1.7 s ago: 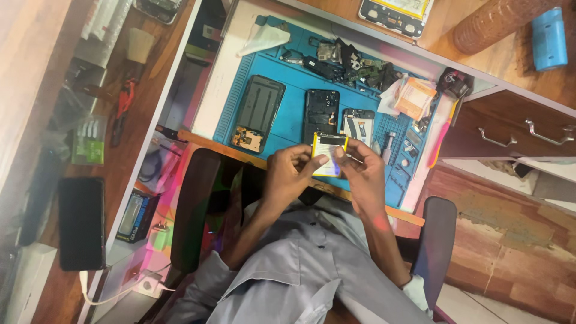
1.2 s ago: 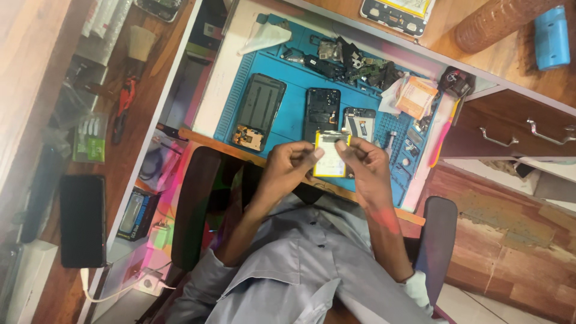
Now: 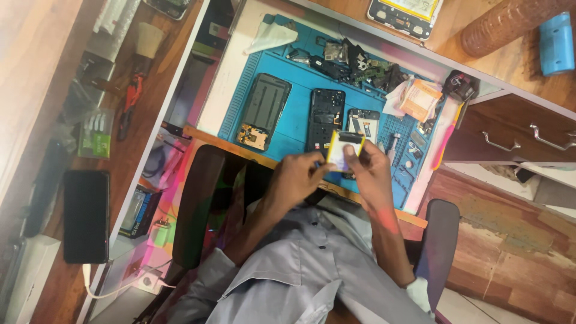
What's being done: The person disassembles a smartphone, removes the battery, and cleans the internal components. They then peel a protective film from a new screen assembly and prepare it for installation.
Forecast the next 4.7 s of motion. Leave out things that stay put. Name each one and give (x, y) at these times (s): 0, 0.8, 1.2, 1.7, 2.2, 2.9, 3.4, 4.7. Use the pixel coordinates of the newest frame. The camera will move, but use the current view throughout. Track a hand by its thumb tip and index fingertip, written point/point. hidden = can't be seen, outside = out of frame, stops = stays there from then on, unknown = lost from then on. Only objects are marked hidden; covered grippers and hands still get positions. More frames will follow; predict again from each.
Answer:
yellow-edged phone battery: (345, 151) (322, 134) (327, 135) stops
phone midframe with grey metal plate: (364, 128) (364, 128) (364, 128) (363, 139) (409, 128) (357, 167) (348, 168) (380, 140)
left hand: (335, 166)/(322, 165) (317, 156)/(307, 130) (316, 158)/(310, 131) (318, 146)/(312, 131) (342, 145)/(343, 130) (345, 154)/(348, 140) (331, 146)/(344, 127) (346, 199)/(348, 188)
right hand: (345, 149)/(342, 144) (328, 133)/(340, 124) (345, 135)/(358, 128) (343, 167)/(380, 142) (437, 137)/(439, 126) (382, 121)/(363, 122) (368, 120)/(354, 126) (409, 98)/(397, 98)

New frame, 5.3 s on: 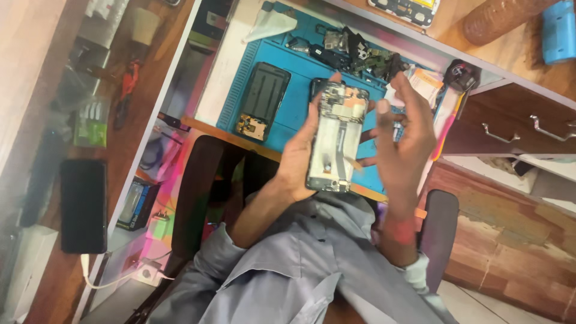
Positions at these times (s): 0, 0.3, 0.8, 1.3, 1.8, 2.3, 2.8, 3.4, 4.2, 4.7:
phone midframe with grey metal plate: (337, 138) (296, 139) (330, 150) (326, 161) (332, 151) (329, 147) (328, 150) (331, 152) (324, 152) (327, 170)
phone screen panel: hidden hidden (330, 150) (326, 161) (332, 151) (329, 147) (328, 150) (331, 152) (324, 152) (327, 169)
small black scraper blade: hidden hidden hidden hidden (378, 139) (366, 132) (359, 133) (363, 136) (353, 143) (373, 135)
left hand: (309, 105)/(335, 85) (280, 110)/(305, 88) (342, 136)/(324, 104) (360, 168)/(336, 114) (349, 153)/(341, 104) (349, 150)/(336, 102) (344, 155)/(337, 120) (346, 165)/(341, 128) (336, 163)/(332, 123) (346, 172)/(335, 128)
right hand: (381, 105)/(396, 81) (418, 141)/(424, 138) (377, 144)/(386, 139) (378, 143)/(386, 140) (390, 145)/(396, 131) (374, 139)/(381, 132) (365, 142)/(373, 134) (373, 143)/(376, 136) (360, 150)/(365, 140) (388, 142)/(388, 132)

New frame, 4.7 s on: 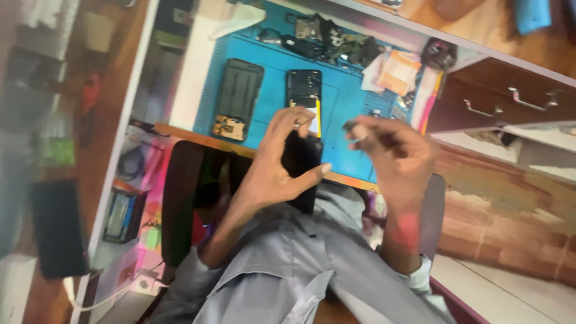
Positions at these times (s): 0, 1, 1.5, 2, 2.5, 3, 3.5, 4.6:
phone midframe with grey metal plate: (304, 167) (309, 159) (320, 165) (332, 149) (343, 118) (372, 111) (366, 121) (327, 112)
phone screen panel: (303, 167) (307, 159) (306, 171) (283, 147) (250, 140) (247, 144) (240, 131) (331, 158)
left hand: (323, 167)/(308, 124) (321, 139)/(298, 102) (311, 149)/(314, 111) (274, 120)/(291, 80) (239, 105)/(235, 91) (235, 114)/(236, 94) (202, 100)/(242, 92) (306, 129)/(333, 137)
right hand: (364, 132)/(363, 122) (330, 174)/(319, 142) (326, 184)/(306, 144) (348, 160)/(329, 129) (358, 132)/(349, 111) (380, 126)/(379, 105) (384, 122)/(379, 107) (370, 131)/(356, 123)

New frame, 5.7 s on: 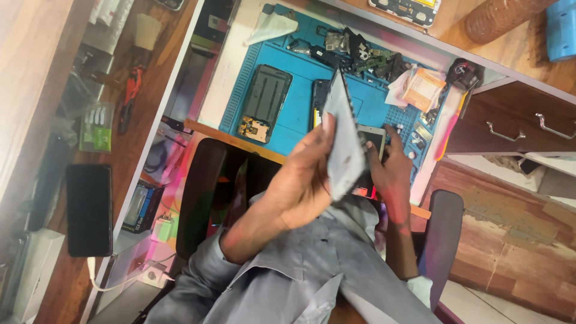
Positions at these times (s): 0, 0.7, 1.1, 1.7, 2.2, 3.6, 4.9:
phone midframe with grey metal plate: (344, 135) (368, 149) (367, 147) (368, 149) (327, 149) (382, 166) (329, 154)
left hand: (323, 126)/(345, 122) (339, 131)/(354, 126) (339, 129)/(357, 126) (341, 132)/(357, 126) (323, 138)/(336, 104) (340, 131)/(348, 107) (296, 101)/(355, 91)
right hand: (368, 148)/(387, 124) (374, 163)/(375, 148) (374, 159)/(374, 148) (372, 160)/(377, 142) (375, 152)/(390, 124) (389, 242)/(420, 231) (422, 120)/(424, 119)

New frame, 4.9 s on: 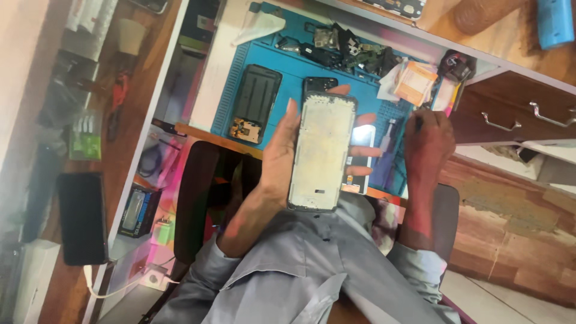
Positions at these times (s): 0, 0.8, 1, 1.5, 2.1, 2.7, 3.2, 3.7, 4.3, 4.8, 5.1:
phone midframe with grey metal plate: (321, 152) (322, 152) (321, 147) (321, 146) (314, 143) (317, 140) stops
left hand: (286, 101)/(345, 88) (267, 106)/(318, 117) (280, 99)/(317, 128) (296, 94)/(321, 129) (312, 107)/(319, 128) (318, 107)/(322, 128) (315, 109)/(319, 128) (319, 108)/(323, 125) stops
right hand: (415, 114)/(418, 114) (358, 151)/(363, 140) (327, 154)/(337, 133) (322, 154)/(335, 137) (314, 155)/(321, 140) (314, 155)/(320, 144) (312, 155)/(317, 143) (318, 149)/(325, 136) (318, 150)/(327, 133) (324, 152)/(330, 137) (314, 155)/(320, 140)

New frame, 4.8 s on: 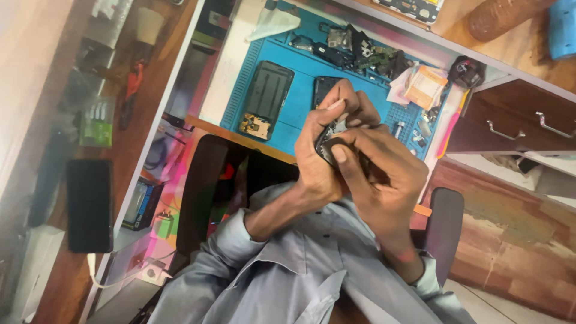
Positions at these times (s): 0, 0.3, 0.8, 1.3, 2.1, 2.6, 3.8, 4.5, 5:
phone midframe with grey metal plate: (333, 138) (332, 136) (327, 140) (329, 138) (352, 166) (339, 177) (331, 180) (332, 175) (331, 174)
small black scraper blade: (336, 143) (322, 147) (327, 144) (326, 145) (385, 115) (354, 113) (330, 144) (341, 134) (337, 136)
left hand: (337, 105)/(339, 125) (335, 105)/(337, 123) (333, 110)/(335, 126) (339, 109)/(339, 126) (326, 92)/(364, 84) (325, 97)/(392, 102) (333, 95)/(396, 109) (336, 95)/(376, 121) (337, 94)/(382, 117)
right hand: (336, 151)/(343, 136) (326, 153)/(333, 138) (327, 149)/(333, 139) (328, 149)/(333, 137) (382, 124)/(384, 110) (355, 122)/(367, 106) (334, 149)/(337, 137) (340, 140)/(347, 125) (340, 140)/(348, 126)

